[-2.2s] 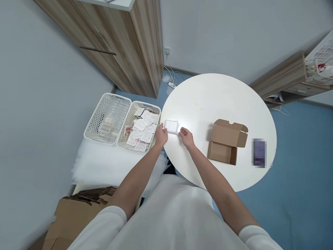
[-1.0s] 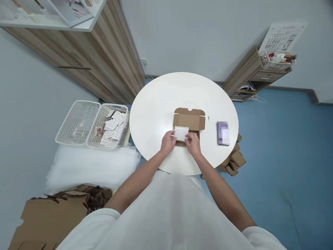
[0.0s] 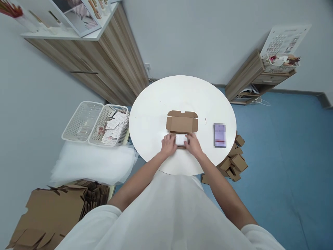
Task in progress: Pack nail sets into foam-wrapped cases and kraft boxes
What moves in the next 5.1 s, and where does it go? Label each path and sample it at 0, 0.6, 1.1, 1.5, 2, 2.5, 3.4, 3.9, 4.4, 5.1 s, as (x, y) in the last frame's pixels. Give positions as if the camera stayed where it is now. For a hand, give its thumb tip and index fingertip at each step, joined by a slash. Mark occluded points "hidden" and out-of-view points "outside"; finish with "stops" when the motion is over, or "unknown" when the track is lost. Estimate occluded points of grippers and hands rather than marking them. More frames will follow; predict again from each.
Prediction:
kraft cardboard box: (182, 131) (181, 131) (181, 131) (180, 135) (179, 138) (179, 139) (180, 137) (180, 138) (181, 139) (181, 144)
left hand: (175, 144)/(176, 138) (167, 127)/(171, 127) (167, 128)/(173, 127) (164, 123)/(171, 129) (170, 139)/(167, 137) (169, 142)/(166, 138) (171, 136)/(168, 129) (171, 135)/(169, 131) (169, 137)/(170, 136) (170, 149)/(170, 139)
right hand: (185, 141)/(185, 136) (202, 121)/(192, 125) (202, 122)/(191, 127) (204, 126)/(192, 129) (189, 141)/(194, 138) (188, 145)/(193, 140) (192, 133)/(192, 141) (191, 134)/(191, 141) (193, 140)/(192, 135) (193, 152)/(193, 144)

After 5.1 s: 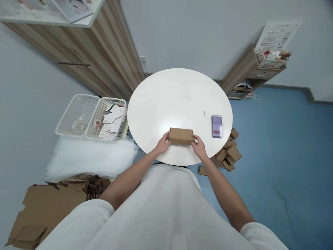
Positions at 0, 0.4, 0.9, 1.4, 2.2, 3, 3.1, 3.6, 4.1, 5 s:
kraft cardboard box: (181, 136) (185, 145) (212, 151) (265, 161) hidden hidden hidden hidden hidden hidden
left hand: (170, 141)/(170, 131) (176, 145)/(173, 139) (206, 150)/(201, 143) (261, 161)/(254, 151) (193, 147)/(191, 142) (138, 155)/(136, 152) (132, 153)/(131, 149) (111, 128)/(111, 127) (112, 121)/(114, 121) (108, 127)/(109, 124)
right hand: (192, 143)/(192, 135) (193, 149)/(198, 145) (222, 157)/(223, 154) (274, 170)/(278, 170) (208, 146)/(205, 142) (147, 144)/(148, 143) (142, 143)/(143, 143) (117, 123)/(115, 119) (117, 122)/(115, 119) (119, 125)/(120, 122)

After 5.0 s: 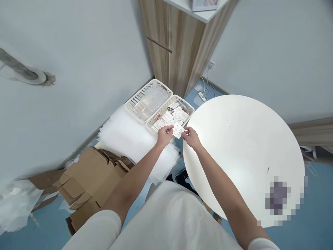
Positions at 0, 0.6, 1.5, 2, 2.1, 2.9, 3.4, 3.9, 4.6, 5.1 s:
pink nail set card: (178, 131) (233, 178) (241, 185) (240, 182) (237, 181) (194, 148) (196, 147) (196, 139) stops
left hand: (173, 130)/(174, 127) (232, 170)/(228, 160) (240, 179)/(236, 178) (234, 186)/(232, 169) (229, 186)/(230, 169) (189, 151)/(193, 143) (189, 156)/(192, 150) (189, 149)/(192, 141) (188, 152)/(190, 143) (182, 175)/(182, 166)
right hand: (183, 134)/(183, 129) (239, 180)/(236, 177) (247, 193)/(251, 181) (238, 194)/(246, 179) (236, 192)/(244, 177) (195, 156)/(199, 146) (191, 161)/(194, 152) (191, 153)/(195, 145) (194, 157)/(197, 148) (204, 183)/(203, 171)

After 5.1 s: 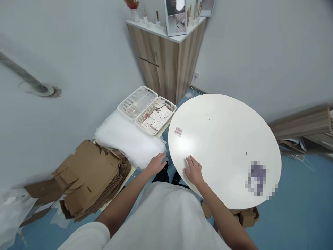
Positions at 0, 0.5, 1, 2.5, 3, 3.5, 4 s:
clear hinged plastic case: hidden hidden hidden (136, 122) (167, 153) (210, 175) (227, 175)
left hand: (166, 162)/(167, 156) (153, 172)/(152, 161) unknown
right hand: (187, 169)/(186, 159) (172, 167)/(169, 162) (147, 152)/(146, 149) (139, 121)/(139, 119) (175, 148)/(176, 145) (219, 178)/(217, 173) (235, 177)/(235, 174)

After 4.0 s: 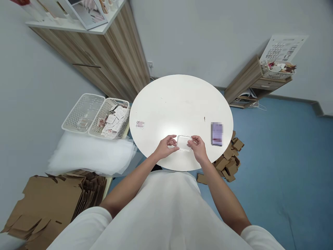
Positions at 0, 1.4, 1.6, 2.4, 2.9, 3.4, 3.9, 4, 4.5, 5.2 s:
clear hinged plastic case: (184, 142) (178, 144) (179, 146) (177, 142) (177, 143) (178, 140) stops
left hand: (178, 148)/(176, 137) (173, 154)/(175, 138) (174, 155)/(176, 139) (173, 151)/(171, 138) (174, 151)/(172, 144) (172, 150)/(174, 144) (173, 151)/(172, 141) (170, 151)/(169, 141) (137, 131)/(135, 122) (138, 133)/(140, 124)
right hand: (189, 141)/(192, 139) (179, 155)/(181, 141) (180, 156)/(181, 143) (184, 138)/(182, 138) (182, 148)/(184, 142) (180, 151)/(181, 144) (180, 152)/(185, 142) (178, 151)/(185, 141) (146, 133)/(149, 125) (145, 132)/(147, 125)

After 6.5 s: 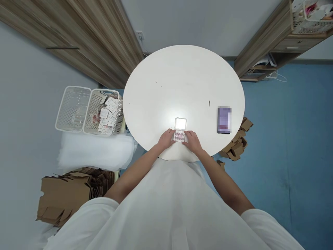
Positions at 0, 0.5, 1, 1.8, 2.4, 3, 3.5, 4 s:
pink nail set card: (179, 136) (179, 135) (176, 135) (177, 137) (174, 134) (142, 123) (131, 112) (132, 112)
clear hinged plastic case: (180, 130) (180, 130) (177, 130) (177, 136) (174, 134) (141, 123) (131, 112) (132, 112)
left hand: (174, 142)/(176, 132) (175, 141)/(174, 133) (171, 137)/(171, 131) (172, 138)/(172, 134) (169, 138)/(169, 135) (140, 129)/(139, 124) (133, 118)/(131, 113) (133, 125)/(128, 119)
right hand: (183, 143)/(183, 132) (184, 141)/(186, 130) (184, 137)/(184, 129) (187, 130)/(185, 129) (179, 136)/(183, 128) (144, 127)/(149, 121) (134, 118)/(136, 114) unknown

